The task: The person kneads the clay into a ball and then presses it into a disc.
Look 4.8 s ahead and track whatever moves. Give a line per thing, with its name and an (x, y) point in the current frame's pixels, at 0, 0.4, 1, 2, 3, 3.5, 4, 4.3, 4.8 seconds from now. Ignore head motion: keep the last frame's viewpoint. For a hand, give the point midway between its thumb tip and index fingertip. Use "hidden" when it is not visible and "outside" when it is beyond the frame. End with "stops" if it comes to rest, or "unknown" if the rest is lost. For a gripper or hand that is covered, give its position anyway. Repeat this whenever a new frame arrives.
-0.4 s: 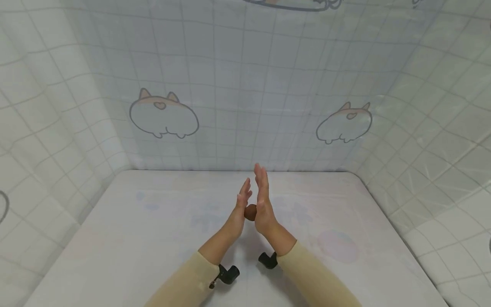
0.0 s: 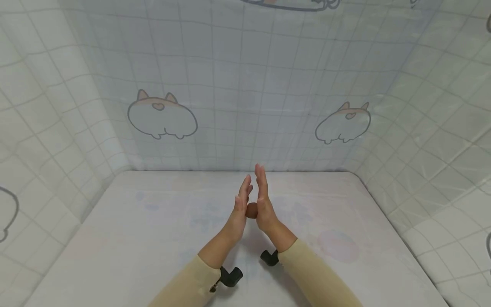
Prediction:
left hand: (236, 185) (229, 176) (233, 182) (225, 174) (235, 190) (227, 181) (229, 175) (237, 186) (235, 189)
right hand: (256, 184) (252, 191) (256, 190) (246, 194) (254, 180) (245, 189) (251, 196) (256, 186) (251, 182)

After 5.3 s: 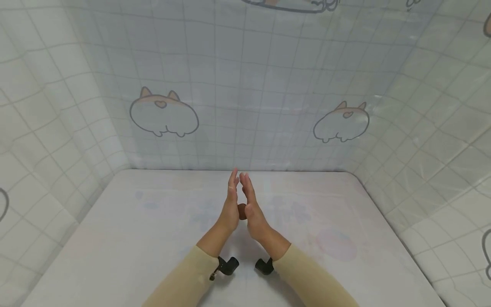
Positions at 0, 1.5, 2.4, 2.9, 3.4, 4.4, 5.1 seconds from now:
left hand: (226, 177) (233, 181) (230, 179) (236, 187) (231, 182) (233, 184) (231, 181)
right hand: (242, 190) (254, 188) (251, 191) (258, 182) (253, 185) (251, 182) (249, 187)

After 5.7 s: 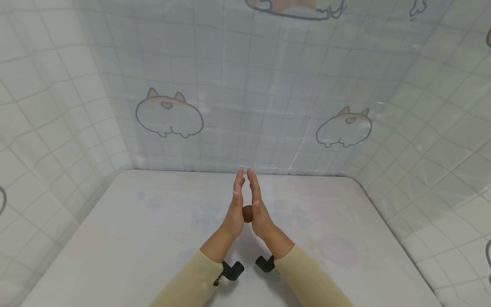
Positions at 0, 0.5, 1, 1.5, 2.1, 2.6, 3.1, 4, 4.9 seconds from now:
left hand: (231, 180) (233, 181) (240, 187) (232, 181) (231, 177) (241, 185) (230, 176) (240, 183) (232, 176)
right hand: (249, 187) (252, 190) (258, 181) (251, 184) (255, 186) (255, 177) (248, 186) (261, 174) (254, 185)

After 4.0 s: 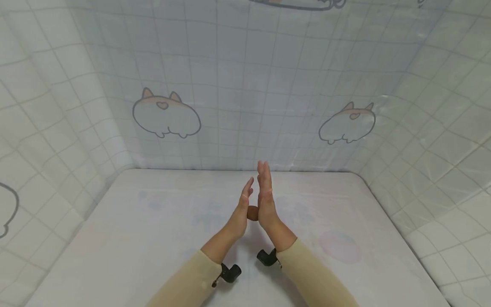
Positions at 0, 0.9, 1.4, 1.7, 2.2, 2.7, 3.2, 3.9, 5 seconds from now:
left hand: (241, 186) (232, 179) (236, 186) (233, 181) (233, 177) (236, 182) (227, 173) unknown
right hand: (262, 177) (255, 188) (254, 185) (252, 188) (253, 192) (253, 182) (249, 190) (258, 181) (257, 192)

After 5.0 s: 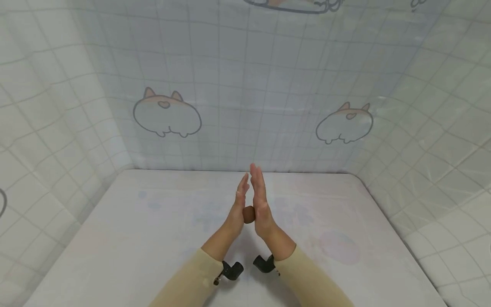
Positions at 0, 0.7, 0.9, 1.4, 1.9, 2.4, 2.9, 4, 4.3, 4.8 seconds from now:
left hand: (235, 181) (220, 173) (225, 177) (228, 180) (224, 179) (230, 182) (225, 177) (228, 178) (226, 177) (234, 184)
right hand: (257, 186) (248, 194) (249, 191) (245, 188) (244, 195) (246, 184) (243, 190) (244, 185) (245, 188) (250, 181)

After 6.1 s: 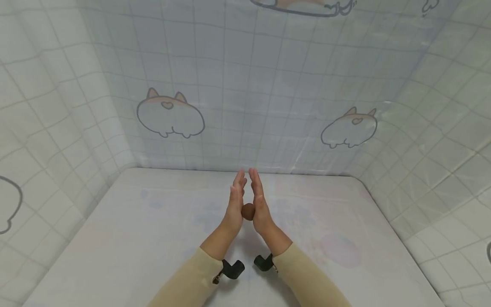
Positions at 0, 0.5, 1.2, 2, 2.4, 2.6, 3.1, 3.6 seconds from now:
left hand: (230, 177) (234, 178) (238, 181) (239, 183) (228, 174) (227, 174) (237, 183) (232, 175)
right hand: (251, 184) (254, 190) (255, 186) (260, 180) (252, 186) (250, 189) (254, 182) (251, 191)

